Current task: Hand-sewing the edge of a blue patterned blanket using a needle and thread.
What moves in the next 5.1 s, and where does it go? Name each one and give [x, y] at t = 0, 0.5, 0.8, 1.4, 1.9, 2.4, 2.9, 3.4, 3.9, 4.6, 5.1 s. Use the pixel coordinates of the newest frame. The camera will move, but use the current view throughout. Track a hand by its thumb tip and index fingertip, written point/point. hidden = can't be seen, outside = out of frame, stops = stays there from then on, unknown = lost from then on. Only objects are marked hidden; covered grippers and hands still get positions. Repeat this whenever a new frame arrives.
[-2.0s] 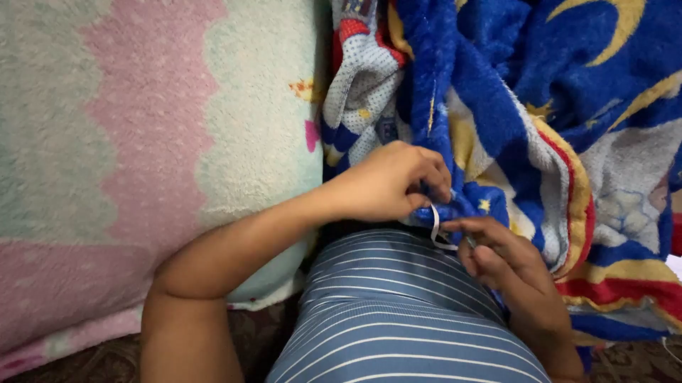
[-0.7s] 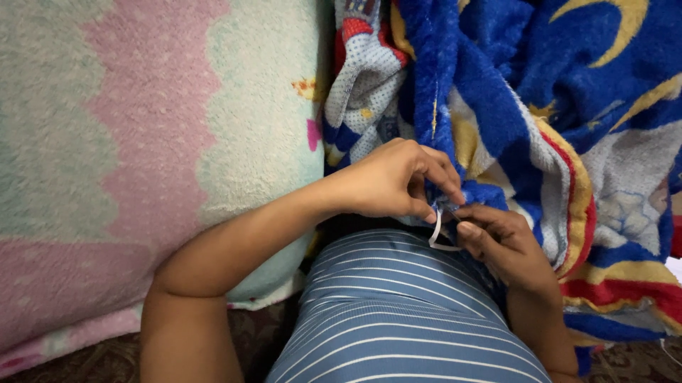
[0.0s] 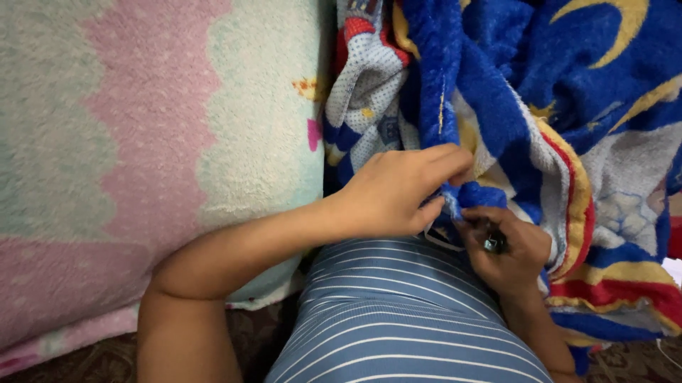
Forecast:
teal thread snips: [493, 242] [506, 244] [511, 245] [586, 242] [527, 263] [477, 245] [471, 230] [467, 222] [496, 240] [493, 245] [511, 235]
left hand: [435, 200]/[474, 167] [431, 209]/[451, 214] [436, 198]/[451, 197] [429, 191]/[446, 197] [430, 200]/[452, 199] [436, 201]/[461, 191] [436, 205]/[460, 191] [440, 206]/[462, 197] [435, 201]/[460, 195] [433, 196]/[448, 186] [433, 204]/[451, 211]
right hand: [463, 224]/[467, 216] [473, 221]/[488, 212] [479, 248]/[484, 222] [541, 245]/[586, 242] [605, 267]/[508, 236] [481, 228]/[464, 210] [476, 221]/[468, 208] [466, 215]/[466, 206] [488, 249]/[489, 210] [458, 227]/[473, 218] [473, 217]/[490, 208]

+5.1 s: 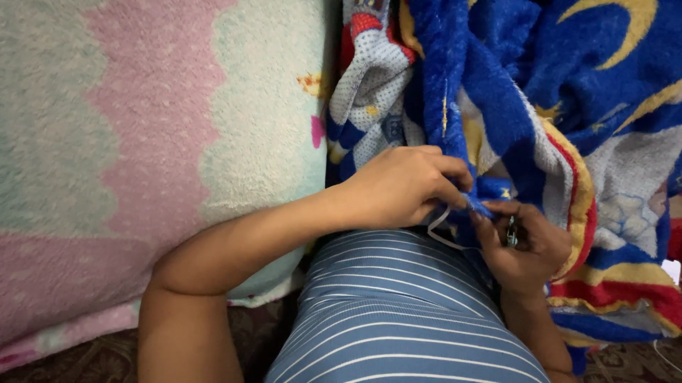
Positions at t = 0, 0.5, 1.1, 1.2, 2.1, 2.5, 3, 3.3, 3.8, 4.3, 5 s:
teal thread snips: [513, 233] [477, 244] [472, 225] [471, 224] [472, 222] [474, 226] [472, 225] [472, 223] [514, 235] [488, 240] [512, 233]
left hand: [436, 201]/[454, 208] [435, 194]/[467, 190] [440, 200]/[468, 190] [440, 200]/[468, 192] [442, 203]/[472, 187] [440, 205]/[475, 191] [439, 205]/[476, 195] [441, 206]/[477, 195] [434, 203]/[475, 202] [439, 196]/[462, 171] [439, 195]/[455, 198]
right hand: [475, 215]/[492, 206] [485, 251]/[462, 217] [483, 223]/[471, 210] [483, 222]/[470, 211] [482, 220]/[476, 209] [485, 229]/[469, 213] [480, 229]/[467, 213] [474, 225]/[469, 214] [483, 244]/[506, 208] [465, 221]/[475, 210] [481, 211]/[515, 200]

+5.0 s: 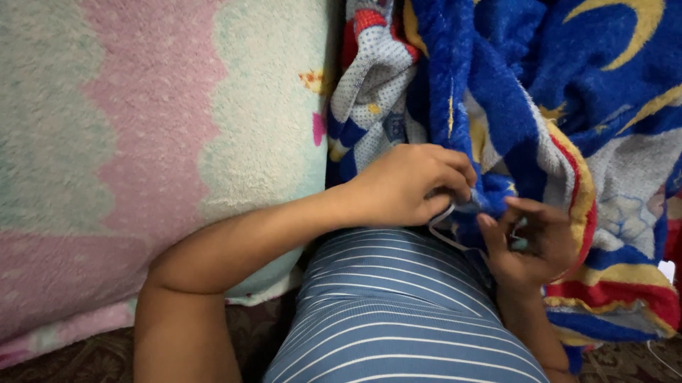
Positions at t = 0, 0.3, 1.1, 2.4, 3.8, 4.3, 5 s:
blue patterned fleece blanket: [524, 152] [525, 153] [526, 157] [572, 145] [532, 161] [528, 162] [493, 161]
teal thread snips: [514, 236] [496, 248] [493, 220] [498, 244] [405, 233] [398, 234] [385, 172]
left hand: [443, 197]/[459, 200] [443, 190]/[461, 195] [506, 246]/[517, 235] [473, 184]/[483, 175] [401, 192]/[392, 177] [406, 198]/[391, 180] [373, 179]/[377, 155]
right hand: [483, 214]/[518, 203] [451, 248]/[475, 217] [462, 214]/[472, 193] [509, 215]/[543, 215] [466, 232]/[501, 213] [462, 232]/[496, 215] [443, 200]/[471, 160]

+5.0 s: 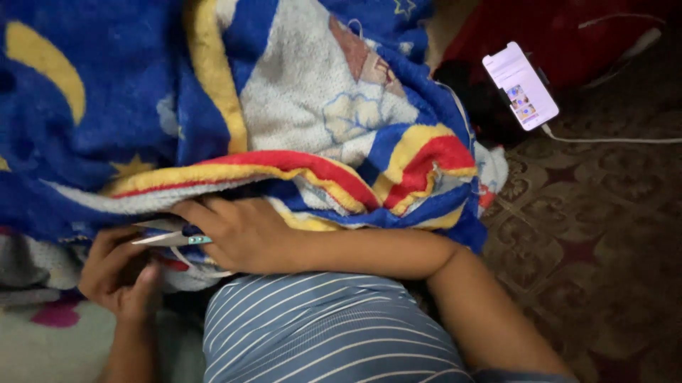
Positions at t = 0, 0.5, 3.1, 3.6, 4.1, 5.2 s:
blue patterned fleece blanket: [247, 144] [246, 144] [258, 134] [260, 137] [269, 120] [184, 182]
teal thread snips: [179, 238] [187, 255] [215, 230] [215, 230] [215, 230] [271, 224]
left hand: [153, 271]/[147, 242] [151, 258]/[146, 252] [166, 240]/[159, 221] [163, 241]/[153, 223] [144, 245]/[146, 245] [147, 303]/[147, 298]
right hand: [207, 241]/[176, 204] [198, 242]/[181, 229] unknown

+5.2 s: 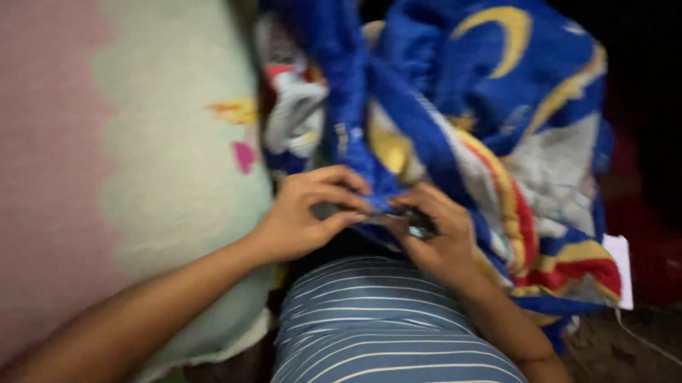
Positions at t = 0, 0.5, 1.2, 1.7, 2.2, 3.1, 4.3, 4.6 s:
blue patterned fleece blanket: [464, 154] [420, 162] [417, 157] [432, 151] [428, 153] [427, 155] stops
teal thread snips: [418, 223] [462, 223] [418, 216] [412, 217] [414, 220] [424, 219] [425, 215] [434, 217]
left hand: [364, 217]/[368, 214] [356, 222]/[375, 224] [371, 216]/[377, 187] [378, 223]/[387, 195] [373, 207]/[383, 197] [373, 214]/[385, 194] [374, 222]/[389, 199] [372, 226]/[390, 197]
right hand: [386, 225]/[390, 206] [417, 235]/[422, 223] [410, 218]/[396, 198] [412, 227]/[404, 211] [409, 234]/[404, 213] [417, 218]/[410, 210] [411, 215]/[412, 206] [427, 224]/[423, 206]

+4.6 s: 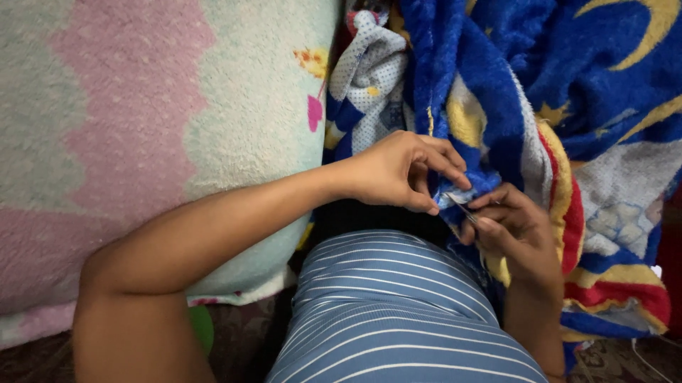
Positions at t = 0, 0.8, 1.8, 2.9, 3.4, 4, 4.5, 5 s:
teal thread snips: [472, 218] [500, 233] [472, 225] [466, 217] [463, 214] [512, 244] [480, 231] [484, 256]
left hand: [435, 209]/[465, 184] [424, 195]/[441, 189] [438, 198]/[460, 191] [437, 204]/[461, 191] [438, 205]/[463, 187] [435, 206]/[468, 191] [442, 203]/[467, 181] [437, 213]/[441, 209]
right hand: [481, 222]/[478, 204] [462, 220]/[476, 208] [479, 220]/[460, 197] [476, 221]/[463, 204] [464, 214]/[457, 204] [500, 249]/[503, 226] [453, 220]/[462, 211] [456, 244]/[461, 223]

